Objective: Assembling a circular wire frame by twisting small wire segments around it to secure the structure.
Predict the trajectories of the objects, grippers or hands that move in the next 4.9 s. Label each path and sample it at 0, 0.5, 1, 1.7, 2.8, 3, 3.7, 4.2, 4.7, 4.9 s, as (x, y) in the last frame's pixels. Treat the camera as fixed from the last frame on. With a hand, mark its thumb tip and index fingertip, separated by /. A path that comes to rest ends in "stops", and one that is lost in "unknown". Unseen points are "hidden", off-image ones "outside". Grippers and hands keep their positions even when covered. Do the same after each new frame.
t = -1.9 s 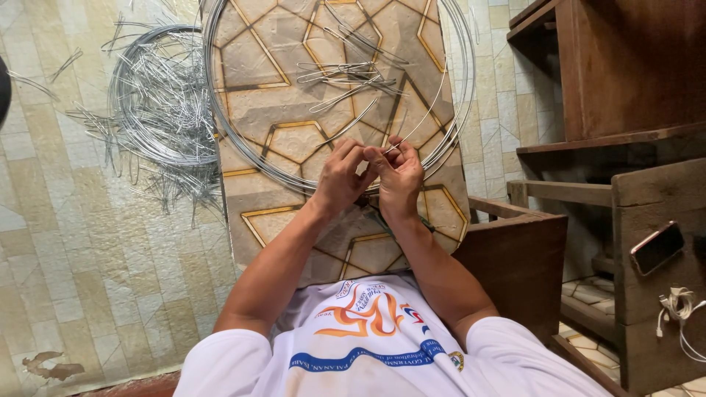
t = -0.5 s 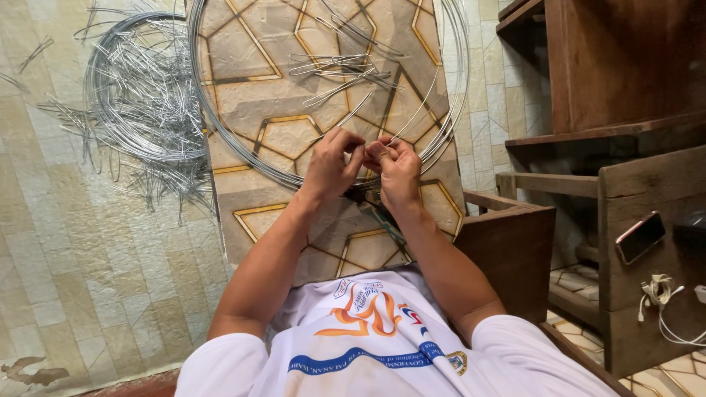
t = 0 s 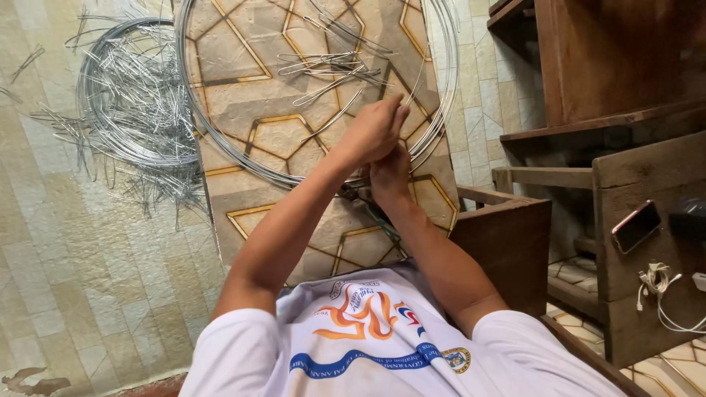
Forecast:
large coil of silver wire: (318, 61) (316, 61) (318, 57) (324, 49) (329, 37) (312, 37) (337, 43) stops
green-handled cutting pliers: (373, 212) (373, 212) (373, 212) (373, 212) (373, 212) (373, 212) (373, 212) (373, 212) (378, 199) (381, 191)
left hand: (406, 109)/(404, 102) (413, 108)/(412, 101) (414, 104)/(413, 101) (402, 106)/(401, 105) (344, 125)/(350, 124) (321, 124)/(330, 119) (336, 134)/(344, 133) (337, 138)/(337, 137) stops
right hand: (364, 139)/(365, 134) (352, 148)/(352, 141) (356, 154)/(356, 148) (386, 152)/(389, 149) (445, 87)/(443, 90) (416, 119)/(421, 122) (408, 155)/(411, 159) (382, 198)/(388, 178) (392, 219)/(390, 209) (391, 203)/(384, 207)

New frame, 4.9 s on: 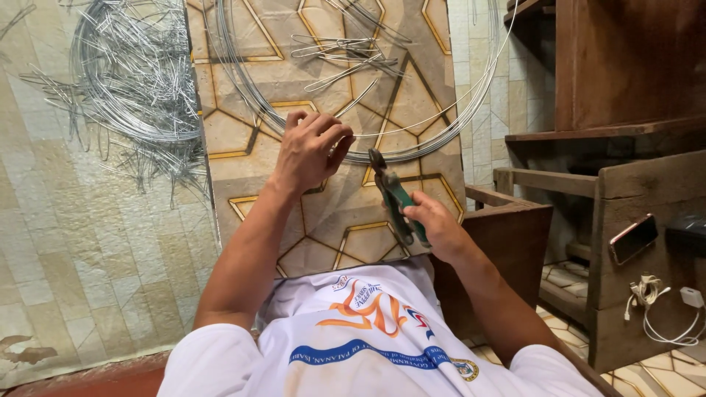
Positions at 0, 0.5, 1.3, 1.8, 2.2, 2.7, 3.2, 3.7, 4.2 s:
large coil of silver wire: (359, 39) (359, 39) (360, 39) (359, 36) (367, 31) stops
green-handled cutting pliers: (395, 196) (393, 186) (386, 184) (385, 183) (387, 187) (391, 186) (392, 186) stops
left hand: (349, 136)/(352, 135) (354, 141)/(354, 139) (353, 140)/(354, 139) (352, 140)/(352, 139) (356, 147)/(356, 144) (364, 154)/(361, 151) stops
right hand: (401, 206)/(393, 210) (393, 194)/(389, 198) (388, 192)/(383, 197) (385, 193)/(380, 194) (387, 197)/(388, 176) (390, 189)/(384, 191) (394, 188)/(386, 189) (377, 205)/(392, 200) (373, 208)/(389, 198)

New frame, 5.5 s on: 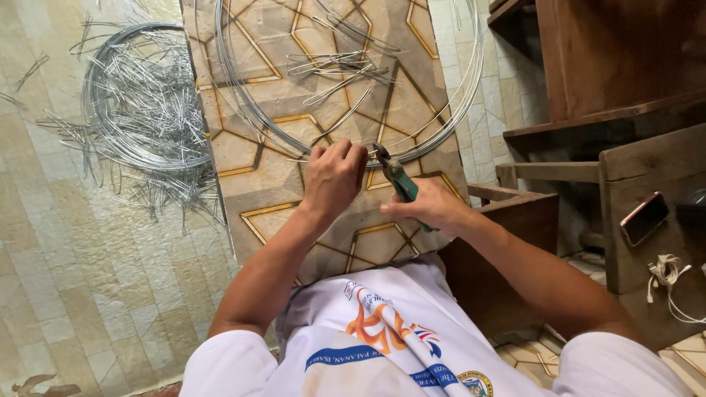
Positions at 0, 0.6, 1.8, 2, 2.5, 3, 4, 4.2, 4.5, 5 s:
green-handled cutting pliers: (400, 182) (396, 189) (372, 225) (378, 228) stops
short curved wire piece: (344, 119) (344, 119) (344, 119) (344, 119) hidden hidden (284, 117) (276, 116) (279, 117) (291, 119)
folded wire segment: (320, 162) (317, 172) (302, 173) (304, 177) (378, 86) hidden hidden hidden hidden hidden
left hand: (366, 156)/(361, 158) (366, 167)/(377, 150) (365, 174)/(368, 171) (368, 178)/(372, 176) (371, 97)/(398, 80) (396, 90)/(408, 70) (262, 96)/(258, 94) (248, 95)/(245, 93) (247, 94)/(245, 93) (264, 98)/(260, 96)
right hand: (383, 211)/(399, 206) (380, 208)/(401, 211) (381, 236)/(380, 209) (393, 174)/(391, 150) (388, 157)/(386, 151) (390, 155)/(390, 152) (345, 174)/(353, 175) (332, 177)/(338, 180) (325, 176)/(331, 183) (330, 169)/(332, 166)

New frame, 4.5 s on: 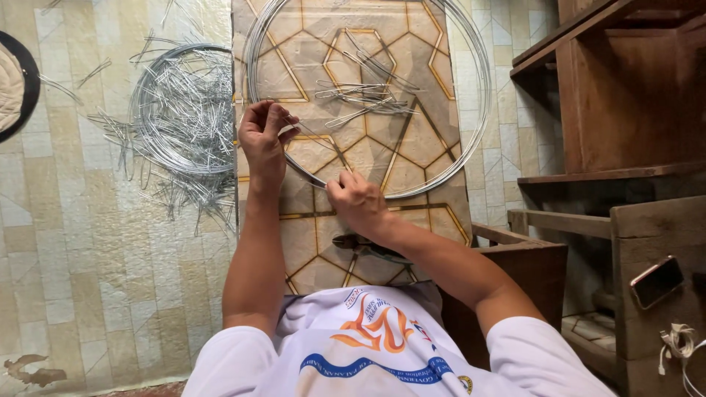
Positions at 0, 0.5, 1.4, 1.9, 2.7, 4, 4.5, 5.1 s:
short curved wire piece: (300, 128) (311, 131) (327, 140) stops
left hand: (275, 104)/(274, 103) (290, 109)/(286, 108) (305, 127)/(299, 124) (299, 126)/(296, 120) (307, 129)/(305, 118) stops
right hand: (335, 188)/(340, 195) (339, 180)/(342, 178) (375, 159)/(368, 153) (374, 156)/(372, 154) (372, 158)/(368, 156) (367, 156)/(365, 152) (366, 156)/(363, 152) (360, 162)/(361, 149)

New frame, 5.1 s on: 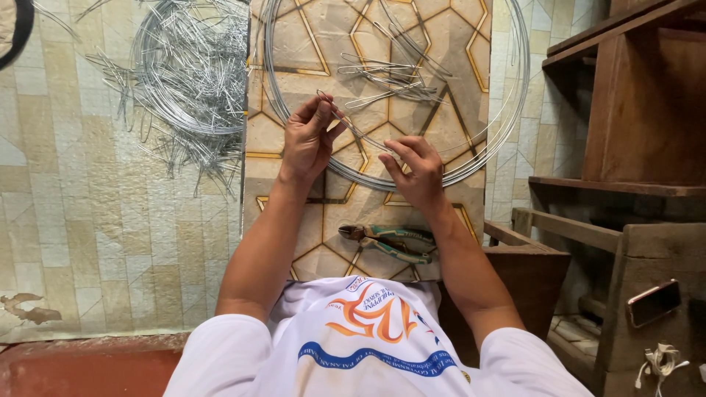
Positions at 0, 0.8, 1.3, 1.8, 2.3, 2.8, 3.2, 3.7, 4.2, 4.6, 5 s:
short curved wire piece: (347, 122) (351, 125) (363, 130) (366, 130) (363, 130) (353, 128) (354, 128) (360, 130) (358, 131) (356, 128) (350, 125)
left hand: (325, 106)/(329, 97) (331, 110)/(333, 100) (344, 119)/(344, 110) (350, 122)/(348, 114) (345, 121)/(344, 112) (333, 113)/(335, 105) (335, 114)/(337, 107) (343, 118)/(346, 108) (392, 154)/(389, 140) (390, 147)/(389, 139) (384, 141)/(382, 138)
right hand: (382, 153)/(385, 140) (378, 153)/(387, 139) (392, 145)/(396, 143) (394, 142)/(397, 142) (390, 144)/(395, 140) (385, 154)/(394, 136) (391, 150)/(384, 142) (394, 148)/(394, 152) (393, 147)/(394, 150) (391, 145)/(391, 146) (400, 146)/(399, 140)

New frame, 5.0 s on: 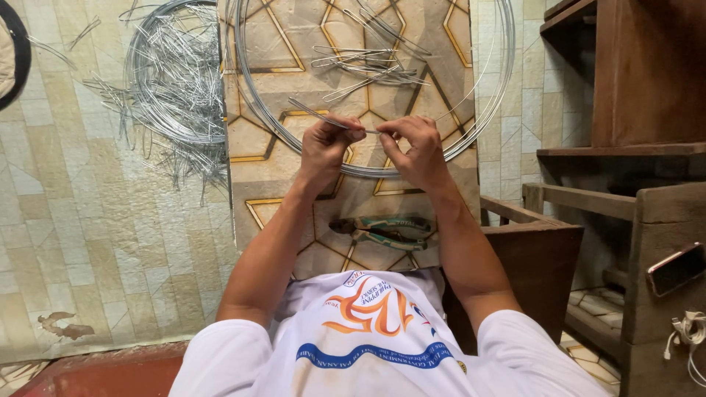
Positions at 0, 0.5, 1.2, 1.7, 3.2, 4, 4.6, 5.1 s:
short curved wire piece: (325, 119) (329, 119) (362, 136) (358, 122) (368, 108) stops
left hand: (363, 132)/(360, 129) (362, 133)/(360, 130) (373, 138)/(379, 137) (336, 127)/(341, 111) (398, 154)/(403, 150) stops
right hand: (379, 135)/(377, 129) (380, 135)/(376, 132) (381, 131)/(376, 129) (393, 124)/(390, 120) (384, 151)/(435, 137) (387, 152)/(431, 136) (397, 150)/(426, 141) (404, 148)/(419, 144)

